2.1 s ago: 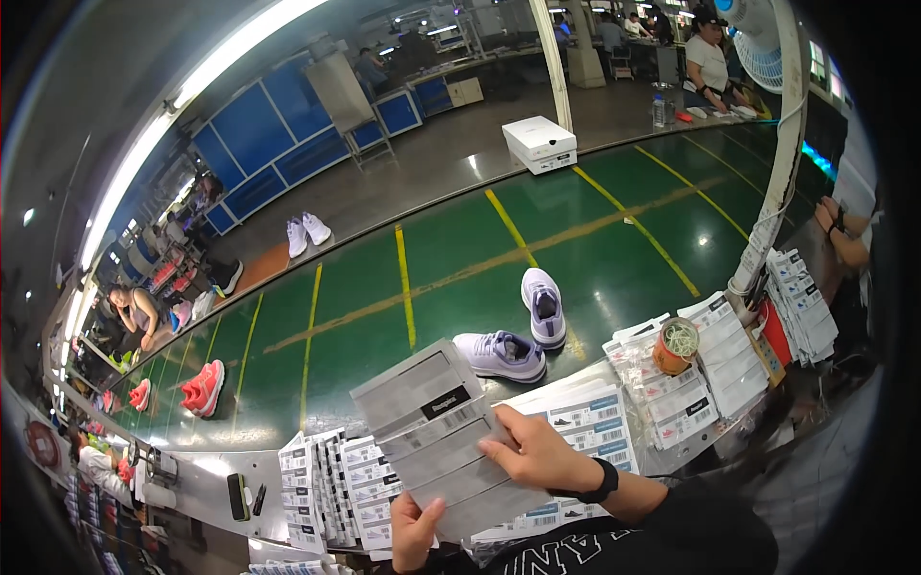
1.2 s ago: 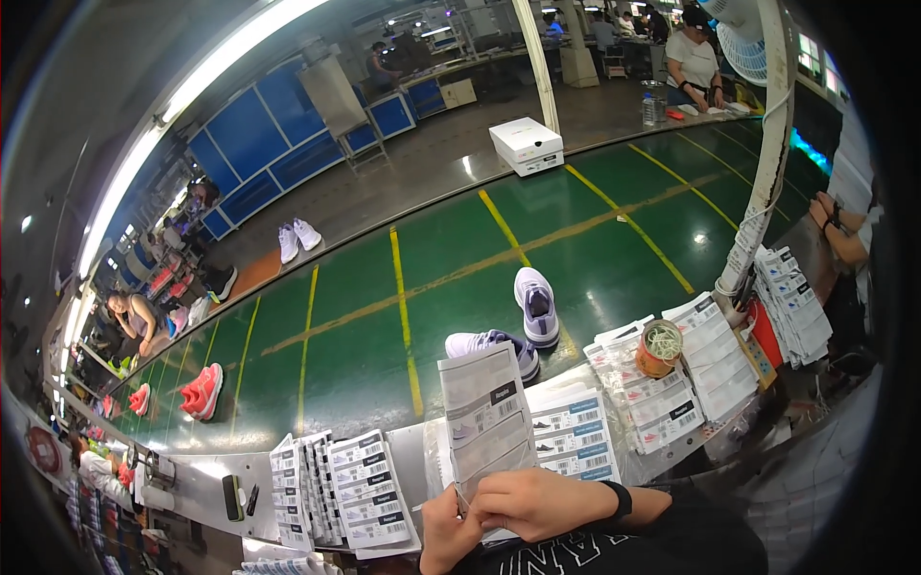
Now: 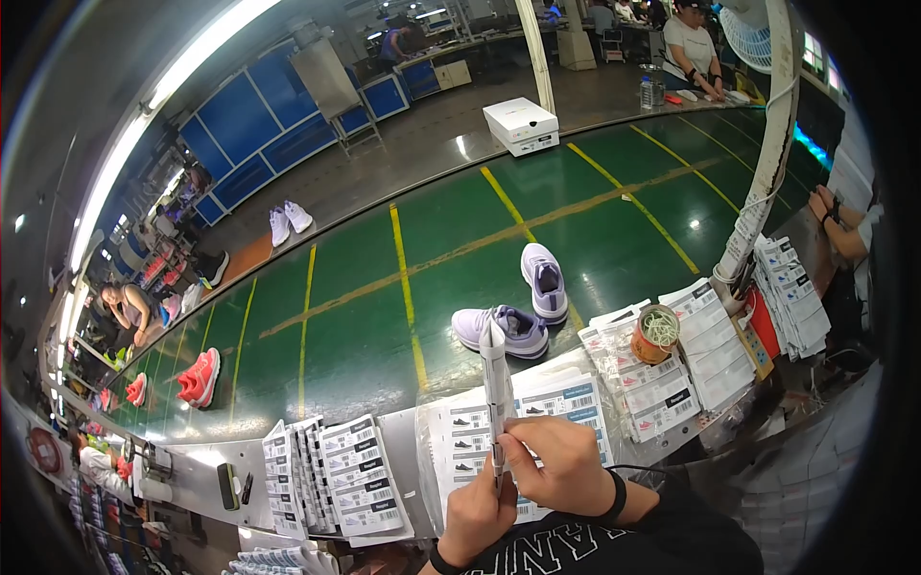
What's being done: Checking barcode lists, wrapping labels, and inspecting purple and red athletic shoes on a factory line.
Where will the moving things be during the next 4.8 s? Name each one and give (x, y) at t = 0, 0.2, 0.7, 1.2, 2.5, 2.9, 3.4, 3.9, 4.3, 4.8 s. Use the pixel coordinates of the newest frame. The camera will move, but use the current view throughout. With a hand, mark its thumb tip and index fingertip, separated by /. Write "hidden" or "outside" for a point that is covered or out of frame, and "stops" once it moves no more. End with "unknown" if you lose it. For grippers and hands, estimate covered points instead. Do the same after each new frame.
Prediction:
mostly peeled label sheet with one black label: (497, 395) (502, 395) (464, 393) (468, 389) (339, 464) (322, 480) (312, 474) (382, 514) stops
partly peeled label sheet with two black labels: hidden hidden hidden hidden (370, 441) (370, 441) (347, 497) (426, 412) (378, 396) (412, 372)
stack of black-tagged label sheets: (363, 479) (363, 479) (363, 479) (363, 479) (358, 489) (319, 477) (309, 476) hidden hidden hidden
left hand: (508, 480)/(498, 449) (506, 483)/(498, 460) (483, 479)/(478, 473) (494, 483)/(485, 483) (398, 494)/(347, 475) (347, 503)/(316, 479) (343, 509)/(316, 482) (397, 506)/(393, 458) (472, 507)/(434, 472) (496, 493)/(483, 468)
right hand: (504, 444)/(512, 436) (516, 432)/(521, 428) (486, 474)/(513, 407) (462, 464)/(480, 402) (368, 464)/(382, 452) (383, 478)/(392, 485) (354, 490)/(367, 495) (445, 392)/(439, 381) (424, 514)/(435, 479) (481, 496)/(487, 476)

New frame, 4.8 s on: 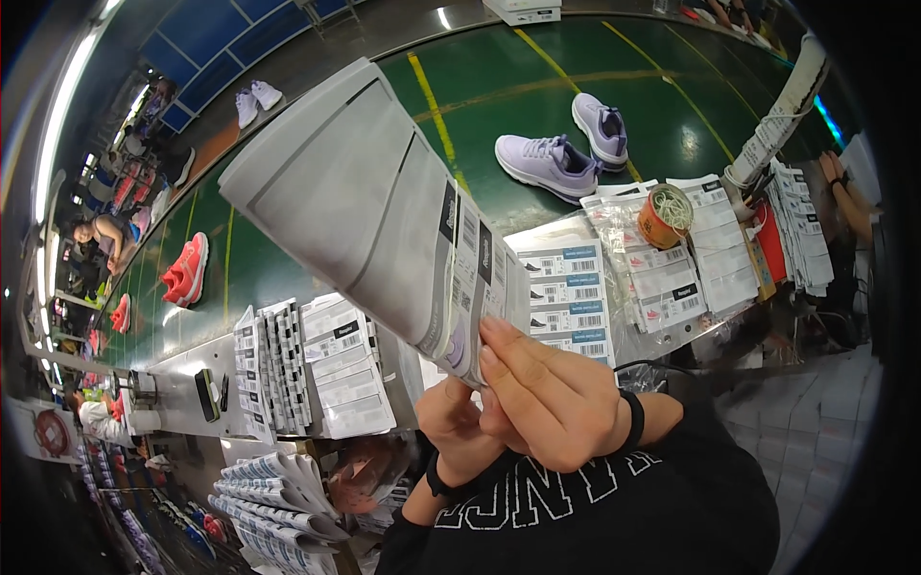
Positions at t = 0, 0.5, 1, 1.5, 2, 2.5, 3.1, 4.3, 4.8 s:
partly peeled label sheet with two black labels: (396, 223) (328, 328) (333, 333) stops
single barcode label: hidden (701, 132) (671, 119) (639, 107) stops
purple athletic shoe: (547, 167) (547, 167) (547, 167) (545, 153) (577, 124) (602, 153) stops
bundle of blue barcode label sheets: (558, 302) (558, 302) (558, 302) (558, 302) (558, 302) (558, 302) (558, 302) (512, 363) (507, 380)
left hand: (501, 380)/(485, 346) (320, 385)/(308, 357) (349, 395)/(318, 365) (413, 373)/(392, 338) (434, 367)/(419, 332) (476, 409)/(451, 366) (511, 356)/(503, 310) (511, 326)/(521, 301) (502, 352)/(521, 323)
right hand: (491, 383)/(499, 354) (714, 121)/(711, 135) (609, 123)/(620, 109) (593, 140)/(582, 146) (681, 141)/(638, 131) (630, 165)/(627, 159) (574, 278)/(578, 243) (585, 292)/(584, 276) (586, 292)/(586, 267)

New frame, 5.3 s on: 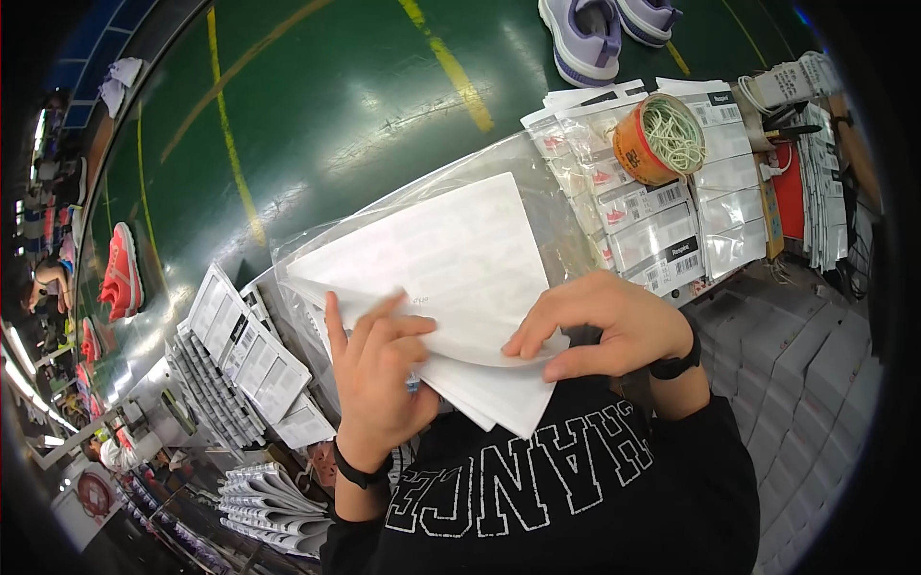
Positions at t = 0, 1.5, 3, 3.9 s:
bundle of blue barcode label sheets: (460, 367) (458, 403) (454, 375) (417, 314)
left hand: (421, 365)/(430, 337) (403, 358)/(429, 340) (398, 389)/(387, 348) (472, 455)/(480, 477)
right hand: (561, 385)/(523, 342) (418, 370)/(420, 336) (738, 206)/(699, 153) (513, 395)/(467, 376)

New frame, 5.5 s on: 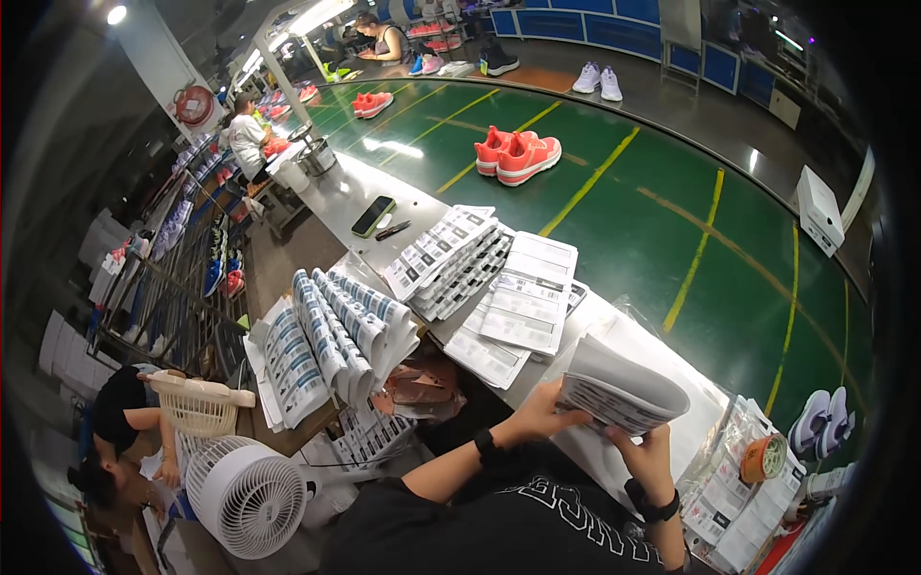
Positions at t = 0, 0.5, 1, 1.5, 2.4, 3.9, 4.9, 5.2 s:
bundle of blue barcode label sheets: (622, 391) (249, 306) (297, 351) stops
bundle of blue barcode label sheets: (676, 395) (676, 395) (676, 395) (676, 395) (676, 395) (654, 397) (680, 424) (656, 432)
white rubber band: hidden (652, 402) (652, 402) (652, 402) (659, 500) (696, 478) (707, 461) (682, 459)
left hand: (585, 416)/(590, 388) (246, 329)/(232, 313) (249, 352)/(239, 351) (644, 416)/(643, 398) (631, 483)/(635, 475) (580, 374)/(606, 345) (659, 421)/(664, 373) (635, 494)/(664, 489)
right hand: (610, 435)/(618, 409) (646, 470)/(667, 419) (670, 485)/(692, 465) (656, 493)/(682, 480) (675, 506)/(663, 495) (698, 455)/(701, 432) (688, 450)/(702, 424) (651, 472)/(660, 443)

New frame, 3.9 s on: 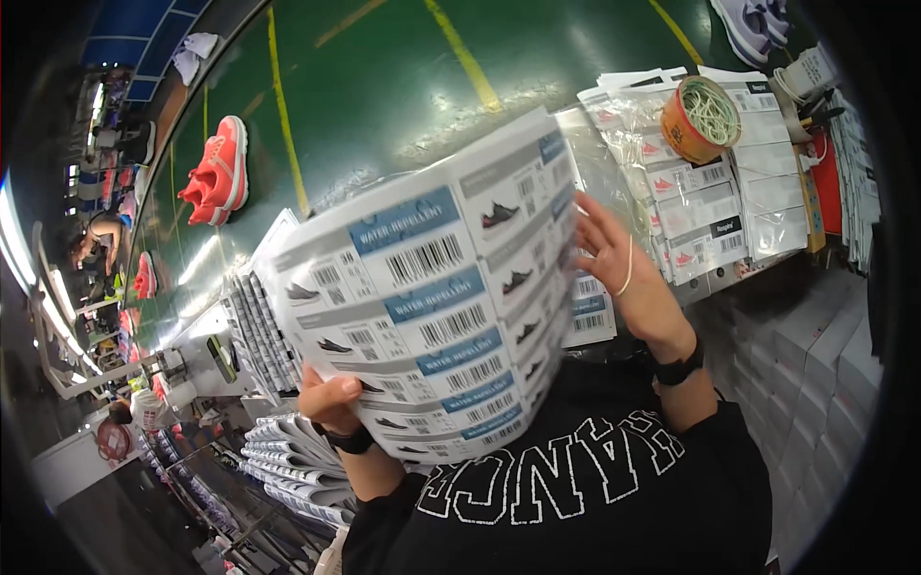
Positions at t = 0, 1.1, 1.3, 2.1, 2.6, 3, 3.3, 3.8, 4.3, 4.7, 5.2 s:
bundle of blue barcode label sheets: (439, 295) (509, 278) (468, 364) (361, 238) (279, 547) (286, 527) (296, 514) stops
bundle of blue barcode label sheets: (590, 305) (590, 305) (590, 305) (590, 305) (590, 305) (590, 305) (590, 305) (475, 274) (487, 351) (259, 370) (432, 245)
white rubber band: (627, 267) (604, 275) (549, 337) hidden hidden hidden hidden hidden hidden hidden hidden
clear plastic bag: (612, 230) (612, 230) (612, 230) (612, 230) (612, 230) (612, 230) (612, 230) (612, 230) (612, 230) (503, 311) (795, 286)
left hand: (346, 388)/(346, 309) (481, 303)/(422, 252) (535, 422)/(555, 412) (384, 501)/(327, 435) (329, 530)/(324, 525) (329, 509)/(343, 551) (314, 533)/(319, 540) (412, 279)/(377, 260) (394, 350)/(389, 342) (250, 387)/(231, 367) (294, 331)/(288, 307)
right hand: (592, 254)/(577, 196) (553, 306)/(542, 236) (531, 378)/(499, 346) (322, 294)/(310, 248) (361, 317)/(342, 287) (500, 226)/(483, 198) (573, 207)/(579, 170) (564, 199)/(565, 145) (684, 384)/(613, 287) (574, 356)/(570, 344) (790, 278)/(789, 275)

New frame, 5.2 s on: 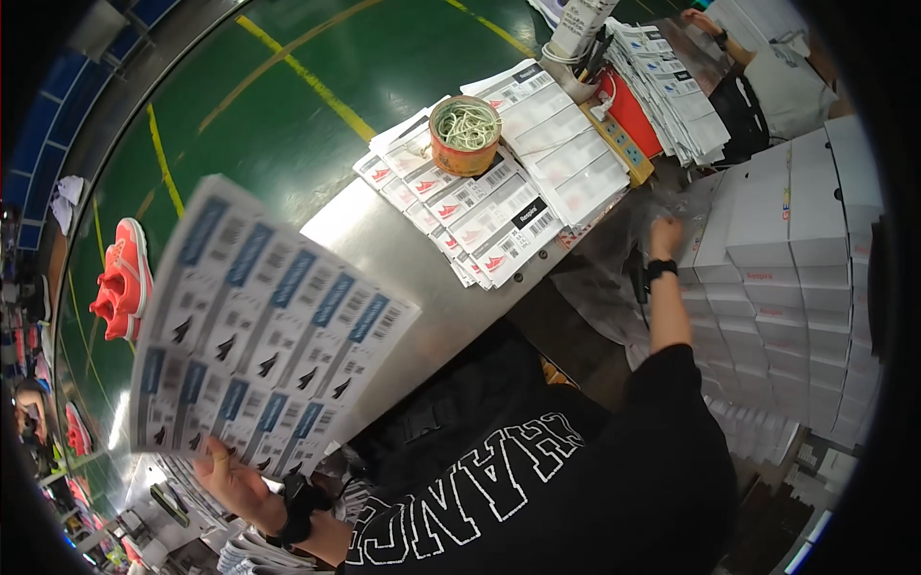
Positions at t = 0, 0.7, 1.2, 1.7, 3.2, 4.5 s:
bundle of blue barcode label sheets: (266, 338) (379, 356) (353, 338) (348, 354) (373, 456) (359, 504)
white rubber band: hidden hidden hidden hidden (300, 392) (307, 431)
left hand: (203, 443)/(193, 425) (289, 408)/(282, 381) (255, 398)/(264, 374) (270, 378)/(278, 347) (282, 456)/(306, 420) (265, 474)/(292, 442)
right hand: (656, 220)/(655, 218) (495, 271)/(465, 253) (442, 235)/(410, 240) (374, 258)/(356, 272) (310, 387)/(306, 373) (303, 417)/(307, 425)

